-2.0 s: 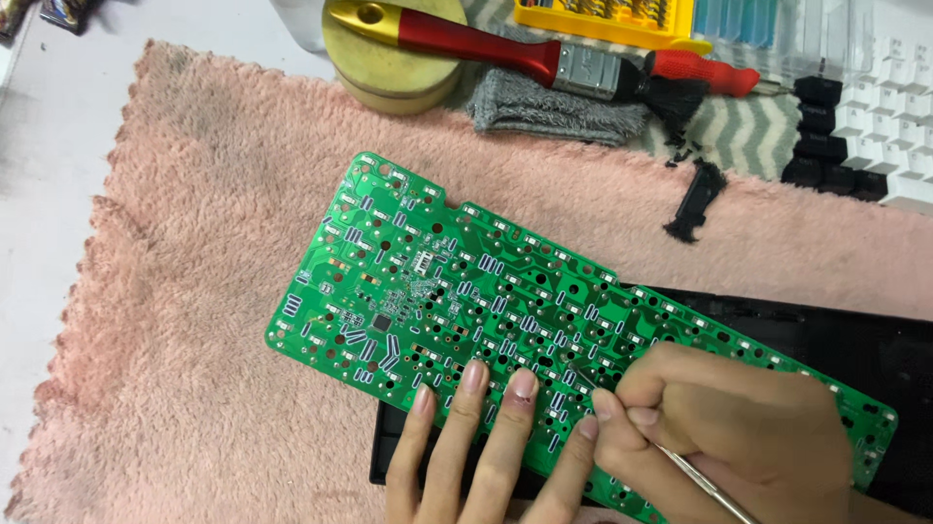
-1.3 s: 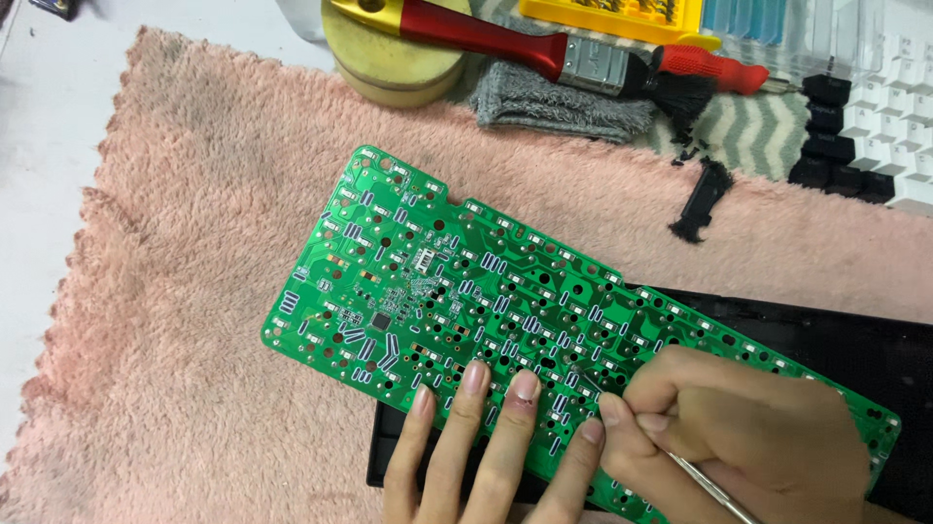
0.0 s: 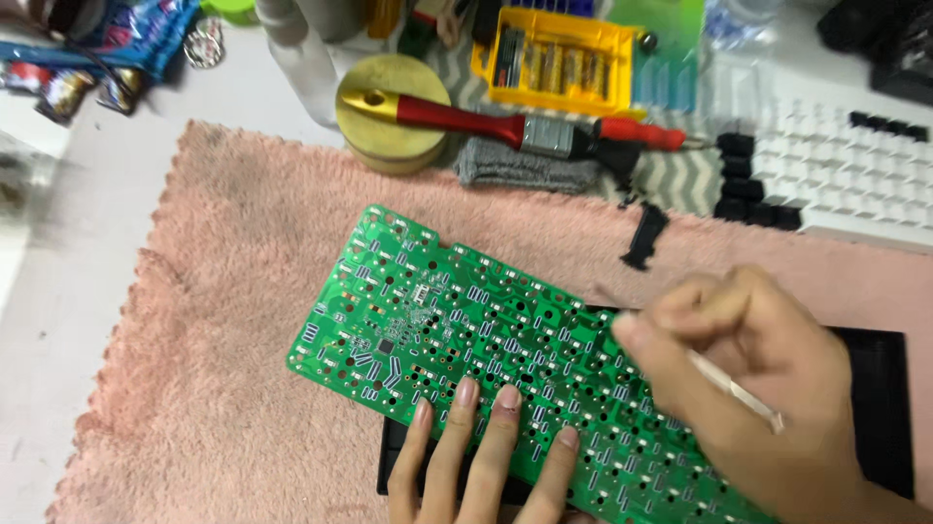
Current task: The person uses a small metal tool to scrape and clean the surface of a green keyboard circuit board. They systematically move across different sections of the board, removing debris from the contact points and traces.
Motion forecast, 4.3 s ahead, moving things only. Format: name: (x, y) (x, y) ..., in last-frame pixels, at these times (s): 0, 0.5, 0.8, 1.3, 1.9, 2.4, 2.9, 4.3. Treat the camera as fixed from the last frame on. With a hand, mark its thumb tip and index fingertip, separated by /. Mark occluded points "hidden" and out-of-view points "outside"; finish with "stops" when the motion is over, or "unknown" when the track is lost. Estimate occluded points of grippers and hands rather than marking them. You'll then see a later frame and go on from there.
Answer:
green keyboard circuit board: (528, 381) (560, 413) (567, 437) (568, 447) (592, 481) (599, 508) (581, 488) (560, 443)
small silver precision screwdriver: (703, 367) (767, 255) (724, 244) (833, 306) (850, 399) (724, 481) (678, 473) (747, 261)
small black cloth scrap: (644, 236) (644, 236) (659, 233) (703, 304) (687, 362) (607, 421) (593, 411) hidden
left hand: outside/(571, 430) (549, 499)/(571, 475) outside/(556, 515) (410, 481)/(522, 362) outside/(540, 322) outside/(539, 355) outside/(523, 417) outside/(562, 424)
right hand: (630, 340)/(689, 350) (665, 266)/(730, 274) (632, 270)/(702, 278) (710, 323)/(820, 373) (713, 394)/(846, 476) (610, 465)/outside (657, 464)/(647, 495) (678, 254)/(681, 262)

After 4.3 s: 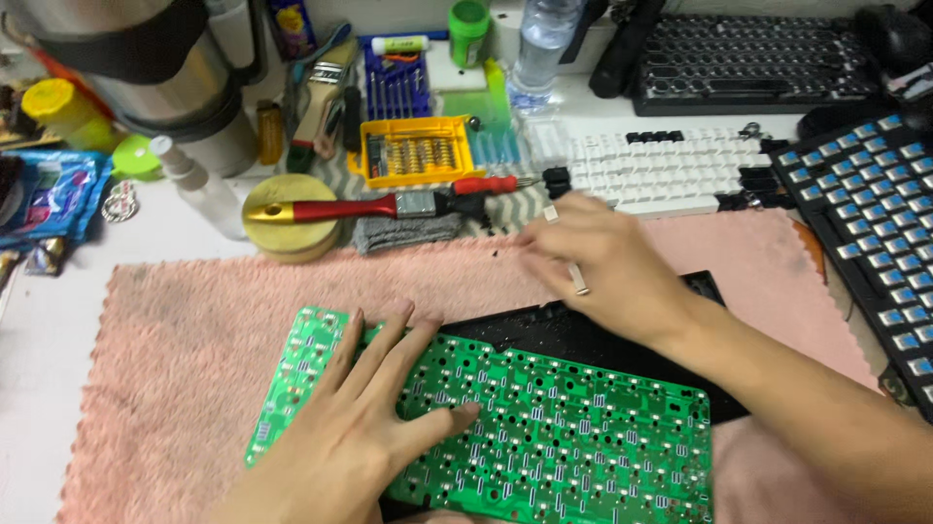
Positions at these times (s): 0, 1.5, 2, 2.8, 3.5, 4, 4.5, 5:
green keyboard circuit board: (481, 429) (493, 409) (491, 393) (471, 368) (460, 352) (460, 358) (463, 356) (468, 359)
small silver precision screwdriver: (566, 250) (590, 355) (583, 391) (565, 380) (514, 407) (518, 413) (517, 388) (529, 393)
left hand: (467, 515)/(477, 413) (487, 477)/(466, 395) (484, 444)/(462, 378) (468, 419)/(450, 312) (448, 395)/(421, 277) (446, 392)/(416, 283) stops
right hand: (521, 259)/(527, 264) (539, 361)/(551, 353) (530, 391)/(575, 387) (518, 387)/(542, 383) (478, 387)/(536, 400) (477, 390)/(534, 405) (477, 375)/(533, 373) (475, 385)/(531, 376)

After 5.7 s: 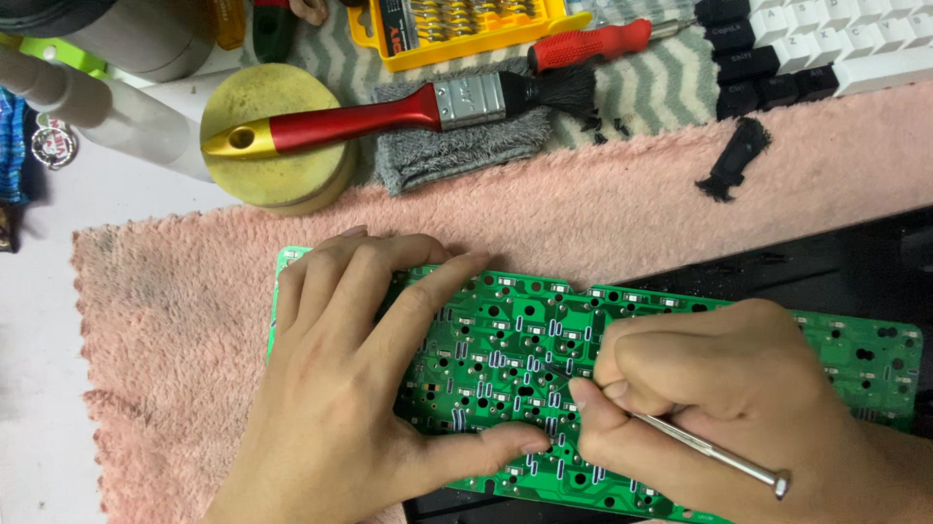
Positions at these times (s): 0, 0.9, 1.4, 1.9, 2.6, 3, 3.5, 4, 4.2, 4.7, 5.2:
green keyboard circuit board: (586, 399) (584, 400) (577, 400) (581, 403) (555, 421) (539, 423) (534, 423) (536, 419) (535, 419) (537, 423) (542, 426)
small silver precision screwdriver: (665, 426) (681, 437) (670, 430) (674, 432) (658, 463) (656, 460) (660, 446) (658, 439) (666, 437) (672, 433) (657, 436)
left hand: (549, 440)/(484, 258) (519, 371)/(483, 262) (521, 370)/(493, 263) (522, 369)/(491, 262) (516, 397)/(479, 283) (515, 402)/(472, 293) (514, 400)/(469, 295) (513, 396)/(472, 291) stops
right hand: (568, 391)/(678, 405) (585, 391)/(706, 423) (582, 394)/(705, 414) (578, 391)/(698, 414) (568, 413)/(683, 461) (563, 414)/(681, 468) (565, 404)/(679, 455) (566, 397)/(642, 444) (574, 402)/(686, 441) (577, 395)/(655, 435) (568, 402)/(683, 441)

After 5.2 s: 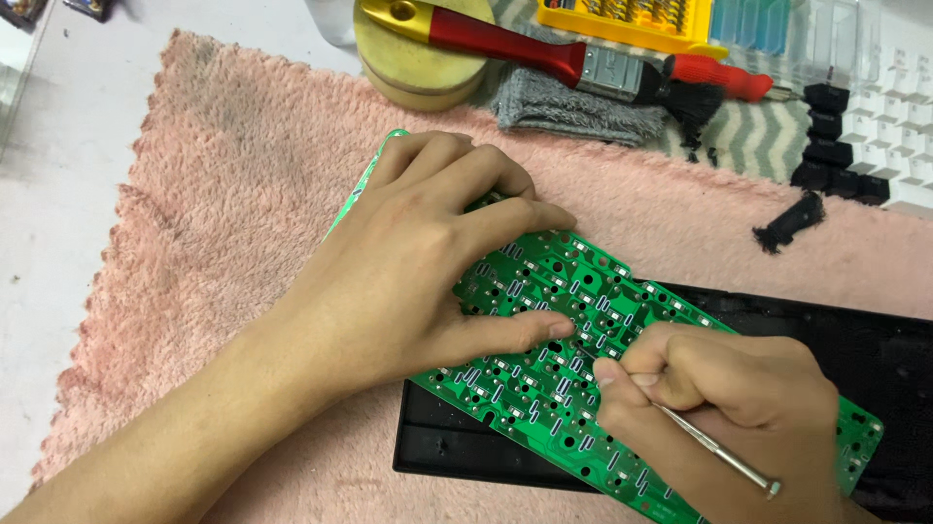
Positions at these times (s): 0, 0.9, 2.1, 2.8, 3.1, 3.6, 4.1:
small silver precision screwdriver: (675, 416) (677, 423) (676, 427) stops
right hand: (595, 368)/(700, 424) (595, 372)/(704, 430) (592, 372)/(706, 431) stops

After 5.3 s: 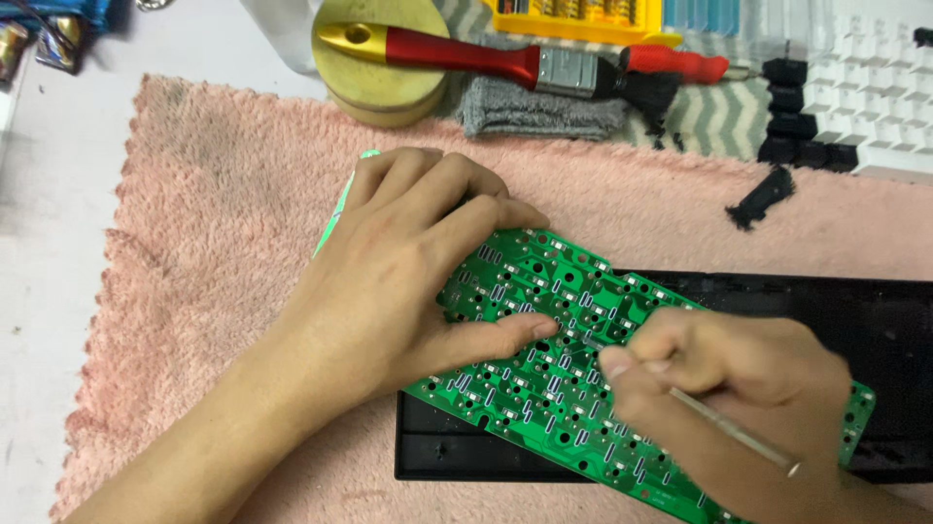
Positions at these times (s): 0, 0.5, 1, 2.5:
green keyboard circuit board: (580, 361) (579, 385) (586, 395) (584, 371)
small silver precision screwdriver: (695, 406) (693, 342) (696, 355) (696, 262)
right hand: (601, 362)/(680, 416) (623, 321)/(625, 321) (639, 362)/(616, 342) (679, 289)/(653, 255)

